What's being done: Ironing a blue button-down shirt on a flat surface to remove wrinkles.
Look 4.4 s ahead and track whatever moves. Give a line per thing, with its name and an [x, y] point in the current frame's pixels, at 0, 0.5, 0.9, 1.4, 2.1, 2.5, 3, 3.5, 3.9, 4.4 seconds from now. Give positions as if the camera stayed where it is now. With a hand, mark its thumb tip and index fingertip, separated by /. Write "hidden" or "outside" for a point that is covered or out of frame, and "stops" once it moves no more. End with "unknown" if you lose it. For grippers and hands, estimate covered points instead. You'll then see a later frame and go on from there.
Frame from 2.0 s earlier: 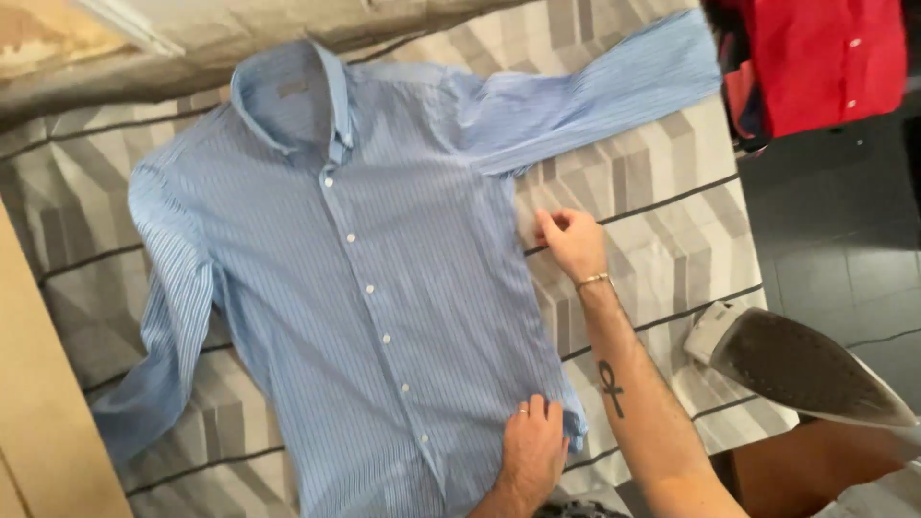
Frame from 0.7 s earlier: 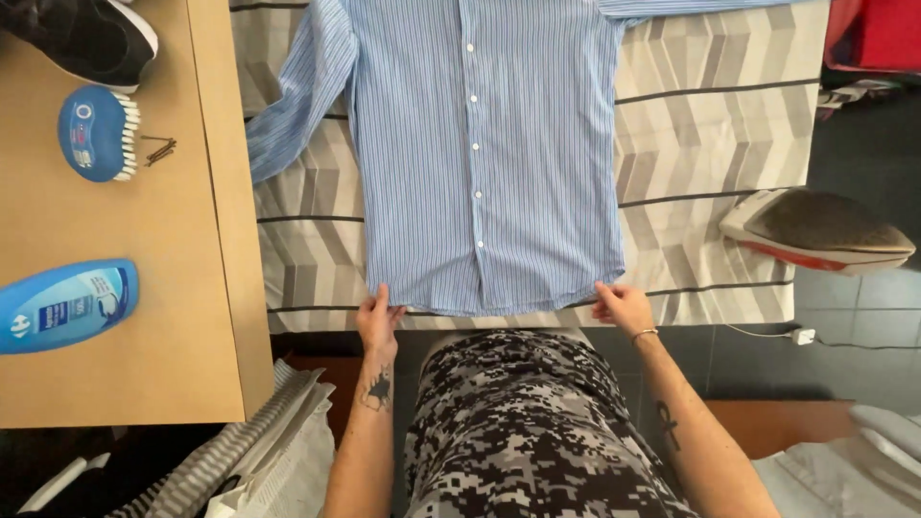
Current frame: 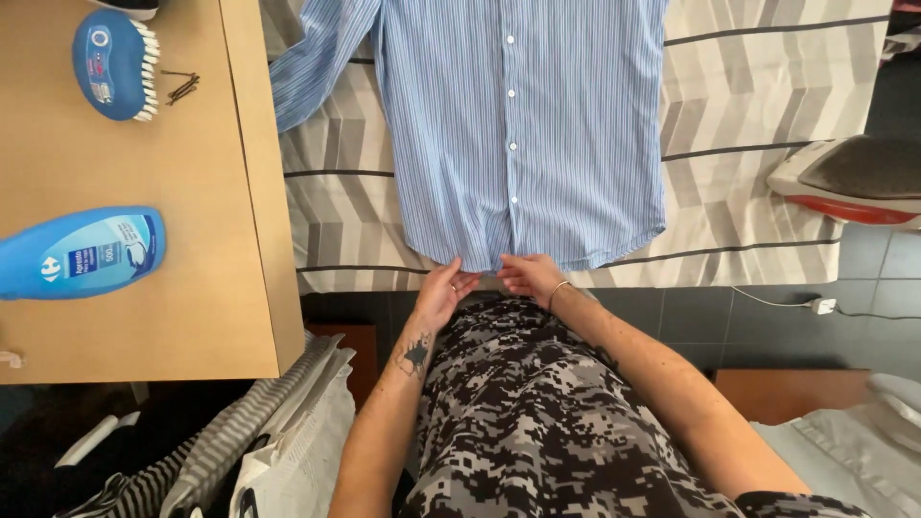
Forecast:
blue striped button-down shirt: [515, 65] [510, 57] [502, 50] [497, 43] [504, 46] [509, 44] [510, 52] [521, 60] [510, 34] [510, 30]
left hand: [461, 253]/[459, 267] [441, 258]/[438, 263] [487, 267]/[478, 271] [418, 222]/[396, 212] [394, 253]/[396, 240] [391, 189]/[382, 175] [308, 45]/[289, 39] [271, 18]/[258, 21] [331, 16]/[332, 13] outside
right hand: [500, 256]/[502, 267] [483, 245]/[471, 282] [500, 228]/[512, 224] [504, 245]/[510, 250] [476, 283]/[494, 267] [486, 246]/[489, 233] [461, 218]/[448, 183] [455, 237]/[437, 186] [414, 211]/[397, 188] [418, 259]/[399, 221]

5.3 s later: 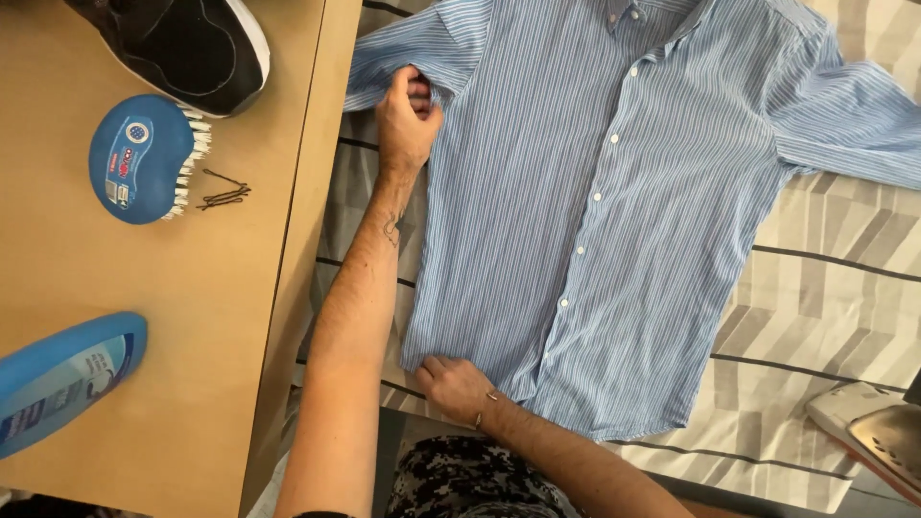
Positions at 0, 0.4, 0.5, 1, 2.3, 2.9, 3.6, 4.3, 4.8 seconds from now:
blue striped button-down shirt: [596, 199] [595, 194] [600, 195] [596, 195] [584, 233] stops
left hand: [438, 107]/[425, 76] [433, 167]/[414, 140] [437, 179]/[421, 155] [433, 226]/[420, 222] [501, 436]/[508, 429] [497, 405]/[499, 403] [507, 425]/[507, 420] [502, 462]/[505, 460] [497, 433]/[507, 436]
right hand: [429, 381]/[427, 379] [426, 393]/[423, 382] [430, 393]/[428, 383] [443, 402]/[441, 395] [510, 425]/[530, 418] [504, 434]/[525, 420] [536, 430]/[546, 429] [519, 430]/[523, 427] [585, 449]/[591, 440]

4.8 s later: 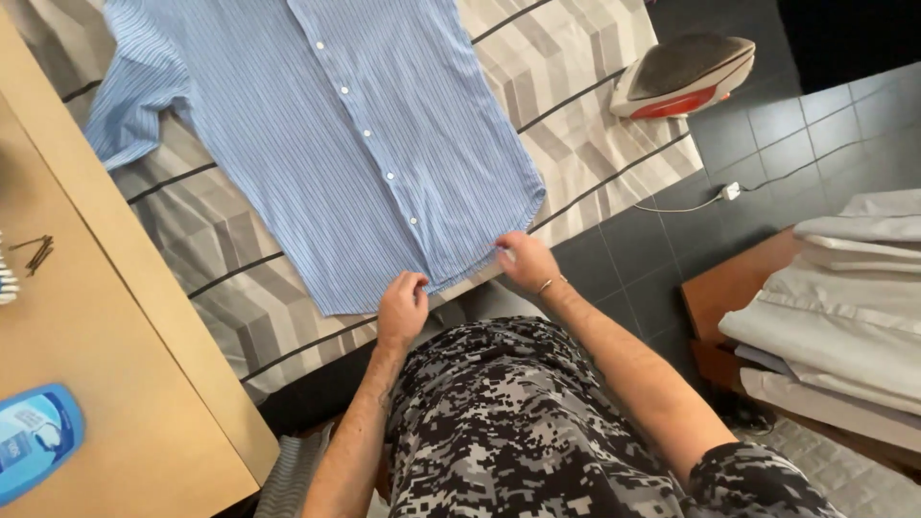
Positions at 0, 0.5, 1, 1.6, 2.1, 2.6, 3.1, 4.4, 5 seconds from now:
red and white steam iron: [682, 79] [682, 79] [682, 79] [682, 79] [682, 79] [678, 83] [738, 51] [495, 141] [458, 159]
left hand: [422, 288]/[427, 283] [530, 206]/[537, 194] [490, 72]/[472, 59] [460, 56]/[442, 25] [514, 190]/[508, 157] [531, 227]/[536, 207] [534, 225]/[534, 193] [462, 249]/[428, 240] [446, 263]/[443, 270]
right hand: [497, 254]/[497, 245] [541, 203]/[539, 171] [543, 194]/[542, 191] [517, 174]/[507, 147] [561, 204]/[550, 173] [681, 123]/[695, 105] [748, 72]/[756, 70] [482, 154]/[501, 128] [448, 171]/[437, 136]

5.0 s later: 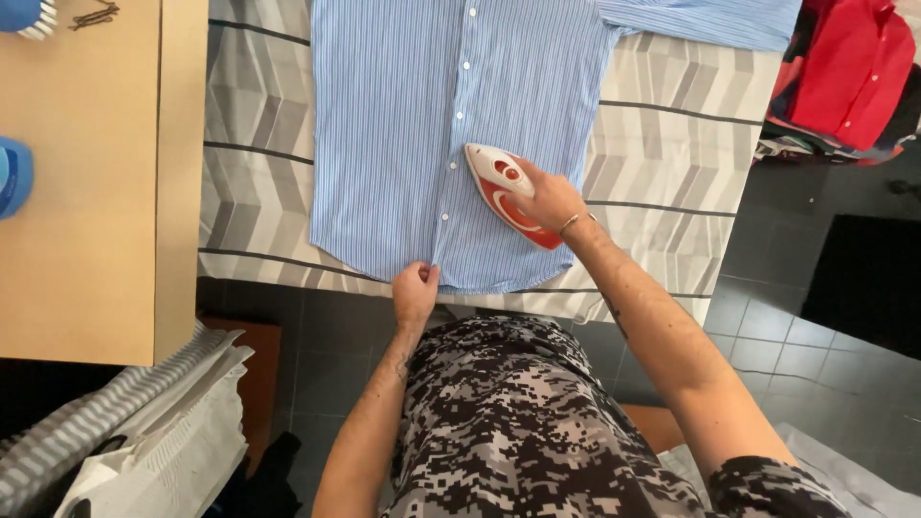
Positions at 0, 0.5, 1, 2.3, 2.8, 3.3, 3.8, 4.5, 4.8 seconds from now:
blue striped button-down shirt: [459, 86] [462, 86] [463, 87] [462, 81] [461, 85] [464, 72] [468, 86] [475, 72] [476, 70]
red and white steam iron: [514, 196] [530, 235] [526, 245] [659, 239] [534, 200] [526, 223] [518, 249] [557, 169] [553, 190]
left hand: [439, 269]/[432, 272] [440, 274]/[434, 275] [443, 279]/[435, 278] [545, 315]/[542, 305] [436, 260]/[426, 264] [439, 267]/[429, 270] [434, 280]/[428, 281] [427, 283]/[421, 282] [426, 283]/[420, 281]
right hand: [499, 200]/[509, 163] [509, 252]/[508, 213] [505, 257]/[512, 222] [636, 247]/[658, 209] [521, 205]/[529, 169] [510, 244]/[505, 208] [505, 275]/[493, 241] [547, 154]/[573, 151] [540, 185]/[565, 177]

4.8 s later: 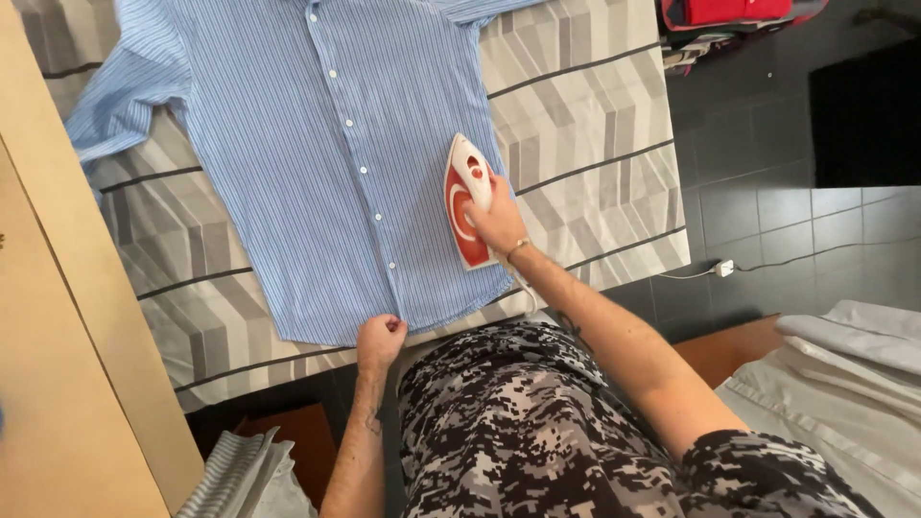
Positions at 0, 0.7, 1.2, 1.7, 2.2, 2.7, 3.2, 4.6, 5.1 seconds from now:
red and white steam iron: [471, 201] [457, 115] [481, 238] [451, 228] [546, 297] outside [522, 84] [368, 53] [401, 20]
left hand: [408, 324]/[403, 324] [408, 323]/[404, 323] [409, 325]/[406, 325] [410, 319]/[405, 322] [409, 322]/[406, 324] [409, 318]/[398, 339] [399, 247]/[379, 233] [417, 248]/[405, 216] [416, 248]/[405, 218]
right hand: [460, 201]/[485, 180] [446, 110]/[463, 89] [469, 250]/[483, 212] [444, 241]/[453, 215] [544, 307]/[547, 267] outside [530, 91]/[528, 32] [358, 40]/[369, 20] outside

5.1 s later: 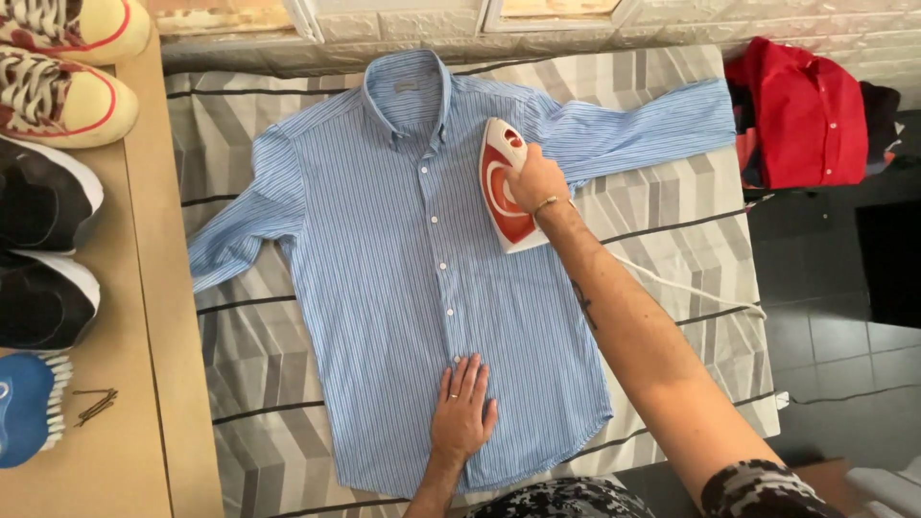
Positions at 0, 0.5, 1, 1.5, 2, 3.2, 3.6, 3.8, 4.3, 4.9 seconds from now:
red and white steam iron: [509, 184] [492, 164] [488, 149] [493, 178] [507, 251] [546, 342] [542, 343] [540, 354] [521, 350] [528, 382]
left hand: [495, 397]/[487, 364] [495, 395]/[486, 362] [496, 394]/[487, 360] [494, 393]/[486, 360] [496, 392]/[488, 359] [475, 451]/[462, 451] [471, 462]/[463, 460] [470, 460]/[463, 459] [472, 462]/[464, 459] [477, 464]/[471, 464]
right hand: [510, 166]/[522, 165] [488, 149]/[501, 138] [480, 129]/[500, 124] [489, 169]/[495, 153] [503, 245]/[511, 212] [530, 352]/[531, 312] [532, 359]/[522, 321] [525, 368]/[513, 331] [513, 364]/[497, 327] [524, 401]/[503, 366]

